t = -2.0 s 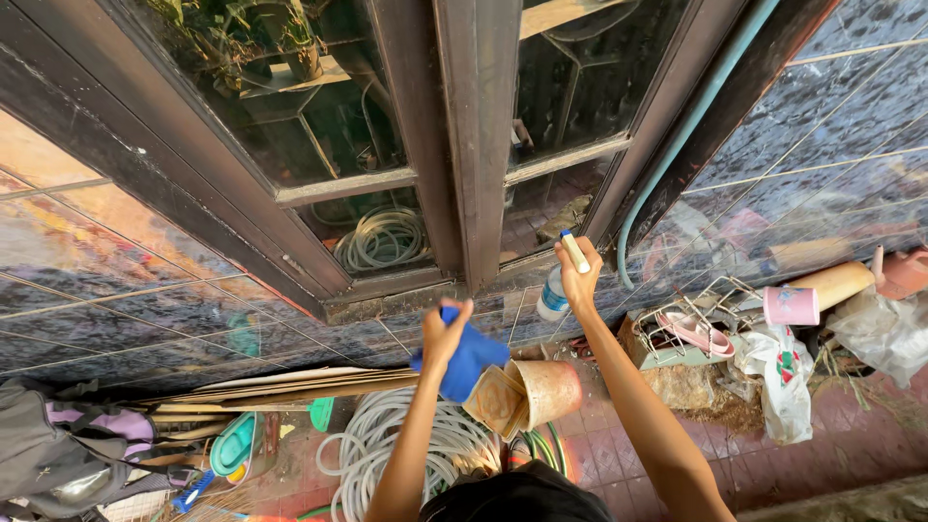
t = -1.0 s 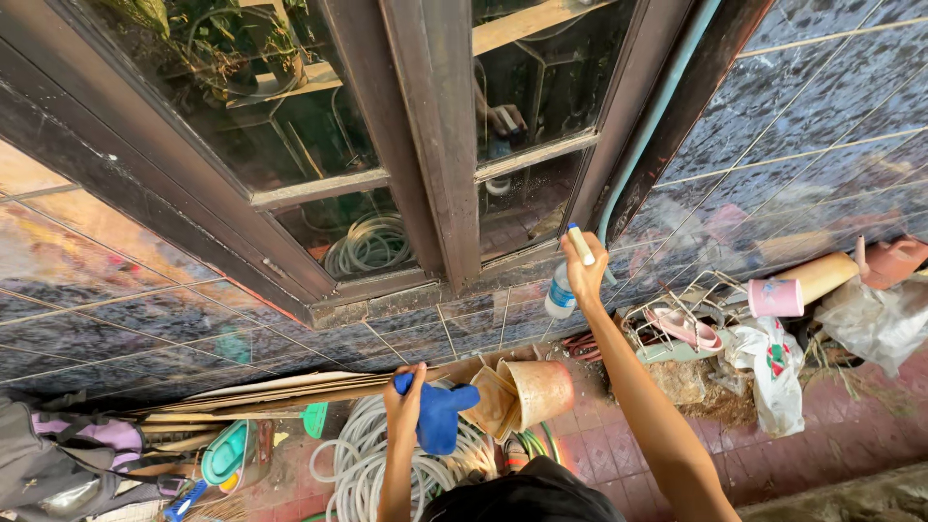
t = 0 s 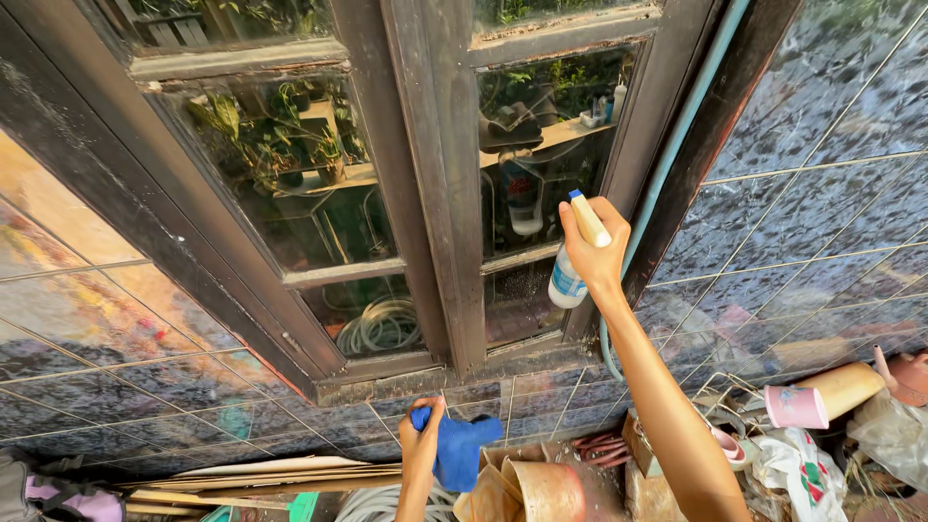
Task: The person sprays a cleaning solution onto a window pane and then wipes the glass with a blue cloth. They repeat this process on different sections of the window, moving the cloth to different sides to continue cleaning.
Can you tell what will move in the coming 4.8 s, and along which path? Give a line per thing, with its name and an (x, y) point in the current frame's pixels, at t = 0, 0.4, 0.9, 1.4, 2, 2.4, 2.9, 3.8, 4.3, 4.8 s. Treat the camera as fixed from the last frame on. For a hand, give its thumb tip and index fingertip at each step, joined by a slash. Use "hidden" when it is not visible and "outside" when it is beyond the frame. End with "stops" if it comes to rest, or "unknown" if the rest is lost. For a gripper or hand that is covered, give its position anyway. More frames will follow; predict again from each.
blue cloth: (461, 447) (456, 445) (450, 450) (445, 459) (444, 400) (448, 356) (451, 349) (450, 384) (452, 461) (437, 493)
clear spray bottle with blue label: (571, 267) (570, 283) (591, 314) (590, 265) (619, 132) outside outside (628, 100) (595, 366) (608, 447)
left hand: (440, 401)/(442, 406) (437, 399)/(441, 405) (431, 405)/(435, 411) (425, 412)/(428, 419) (426, 348)/(429, 356) (425, 294)/(430, 306) (432, 285)/(436, 297) (426, 325)/(430, 334) (442, 405)/(443, 408) (420, 440)/(418, 443)
right hand: (565, 204)/(573, 221) (564, 214)/(571, 229) (604, 243)/(603, 264) (597, 188)/(600, 206) outside/(632, 23) outside outside outside (604, 308)/(610, 318) (622, 413)/(620, 408)

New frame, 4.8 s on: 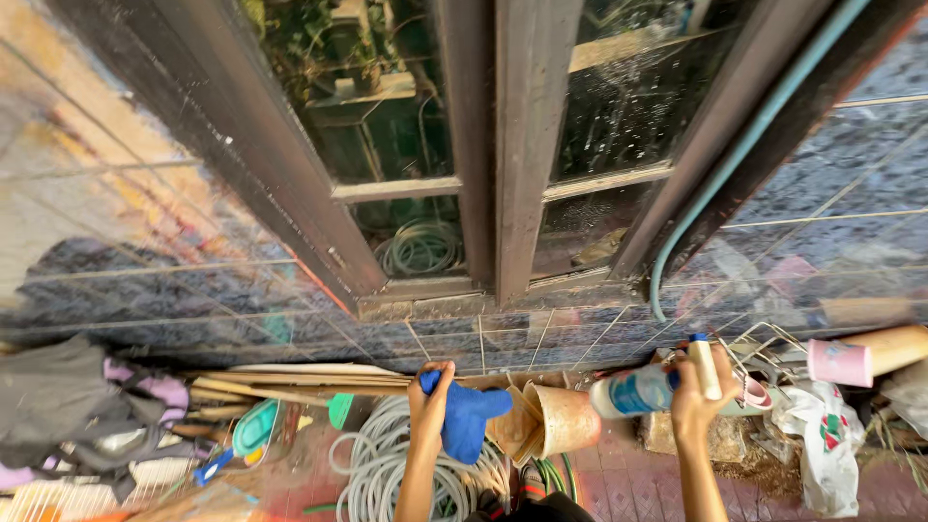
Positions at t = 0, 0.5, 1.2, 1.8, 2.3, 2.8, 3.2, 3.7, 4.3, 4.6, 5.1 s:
blue cloth: (467, 416) (448, 416) (380, 388) (323, 377) (330, 365) (334, 364) (345, 344) (337, 302) (333, 317) stops
clear spray bottle with blue label: (642, 390) (592, 345) (450, 319) (403, 295) (430, 322) (440, 327) (409, 260) (372, 147) (387, 219) (403, 251) (393, 239)
left hand: (452, 367)/(450, 370) (420, 378)/(421, 380) (358, 351)/(359, 354) (316, 334)/(316, 338) (319, 322)/(321, 327) (323, 322)/(325, 327) (333, 298)/(336, 303) (323, 250)/(329, 258) (320, 264)/(325, 272) (320, 272)/(325, 280) (320, 272)/(324, 281)
right hand: (662, 360)/(660, 354) (635, 299)/(626, 300) (446, 280)/(454, 287) (407, 261)/(413, 262) (432, 287)/(438, 287) (462, 286)/(464, 293) (406, 205)/(416, 209) (345, 52)/(369, 67) (375, 129)/(392, 149) (393, 175)/(408, 187) (384, 164)/(396, 179)

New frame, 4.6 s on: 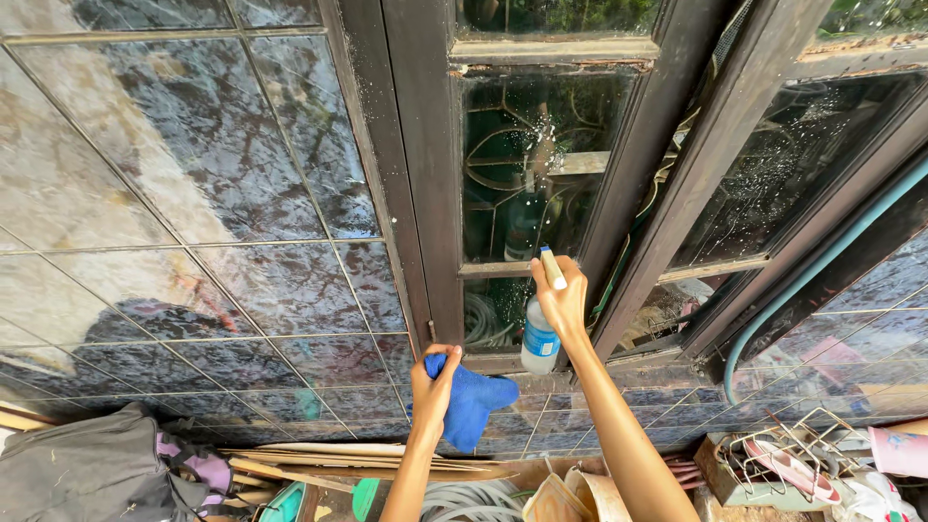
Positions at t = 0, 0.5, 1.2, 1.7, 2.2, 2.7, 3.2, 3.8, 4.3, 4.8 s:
blue cloth: (471, 403) (473, 403) (478, 396) (472, 286) (456, 295) (462, 298) (468, 321) (612, 466) outside outside
clear spray bottle with blue label: (542, 331) (537, 319) (573, 313) (610, 74) (573, 15) (552, 42) (643, 169) outside outside outside
left hand: (458, 350)/(459, 357) (460, 350)/(460, 358) (469, 336)/(468, 343) (454, 211)/(452, 220) (435, 216)/(434, 225) (445, 218)/(443, 226) (452, 251)/(449, 257) (608, 457)/(623, 428) outside outside
right hand: (536, 259)/(544, 269) (533, 250)/(539, 263) (570, 224)/(566, 239) outside outside outside (646, 19)/(651, 41) (762, 515)/(774, 518) outside outside

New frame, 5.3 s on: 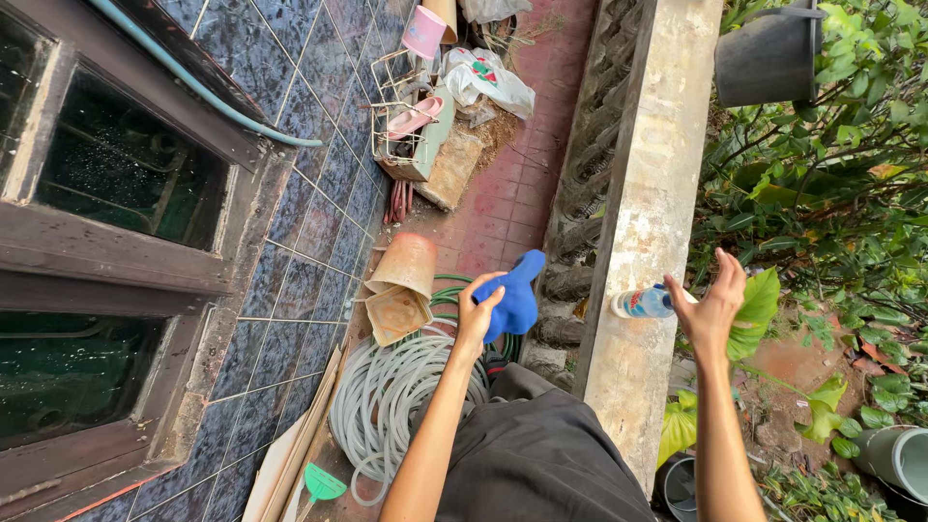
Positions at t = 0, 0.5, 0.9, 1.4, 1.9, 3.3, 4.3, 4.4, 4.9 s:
blue cloth: (510, 300) (474, 324) (378, 373) (311, 439) (286, 450) (133, 209) (131, 156) (112, 253) (154, 239)
left hand: (504, 289)/(507, 277) (417, 309)/(421, 287) (355, 410)/(334, 378) (276, 472)/(267, 444) (267, 502)/(231, 466) (63, 302)/(56, 316) (39, 294)/(43, 315) stops
right hand: (661, 283)/(712, 252) (496, 319)/(494, 285) (378, 356)/(377, 330) (314, 431)/(317, 397) (297, 447)/(293, 422) (144, 227)/(124, 205) (142, 193)/(129, 169) (145, 267)/(118, 257) (166, 250)/(152, 241)

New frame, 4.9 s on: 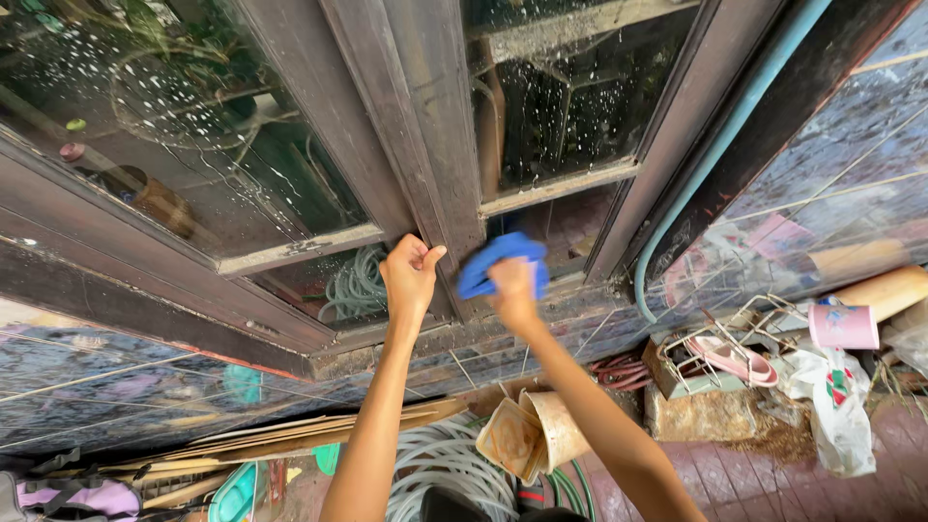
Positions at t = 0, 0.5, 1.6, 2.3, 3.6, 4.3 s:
blue cloth: (502, 265) (512, 279) (543, 278) (510, 286) (567, 229) (510, 249)
left hand: (442, 248)/(424, 257) (438, 250)/(423, 259) (443, 255)/(430, 266) (451, 274)/(439, 278) (453, 281)/(442, 286) (457, 282)/(443, 289)
right hand: (497, 277)/(501, 266) (503, 289)/(502, 278) (532, 284)/(540, 279) (500, 300)/(507, 284) (581, 216)/(599, 200) (500, 259)/(506, 238)

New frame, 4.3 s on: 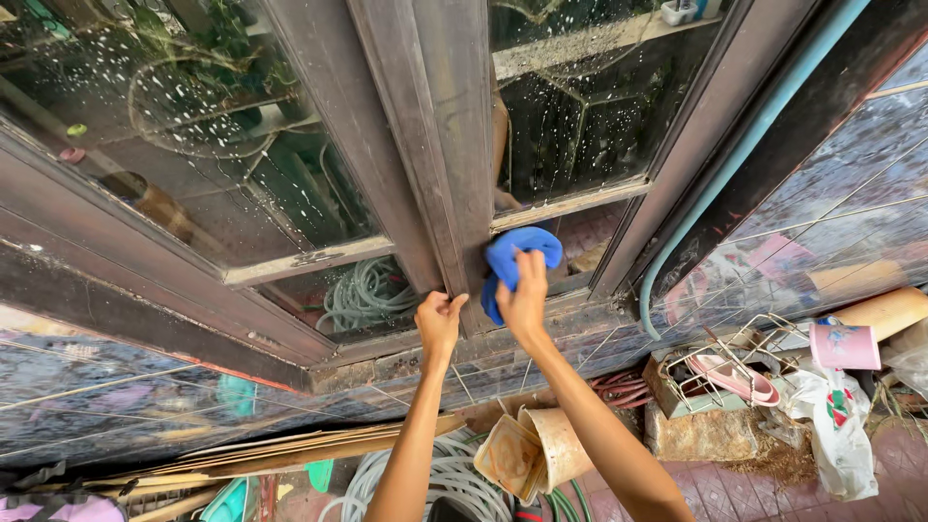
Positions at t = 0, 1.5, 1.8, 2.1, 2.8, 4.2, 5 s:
blue cloth: (519, 264) (622, 252) (601, 187) (567, 201) (596, 205) (544, 163) (549, 122)
left hand: (464, 296)/(450, 302) (456, 297)/(429, 290) (473, 223)/(412, 203) (450, 218)/(396, 198) (457, 219)/(396, 181) (455, 228)/(458, 171) (450, 235)/(455, 174)
right hand: (509, 274)/(515, 253) (628, 255)/(642, 234) (574, 214)/(587, 182) (551, 233)/(554, 195) (583, 219)/(576, 199) (536, 197)/(527, 139) (530, 166)/(521, 99)

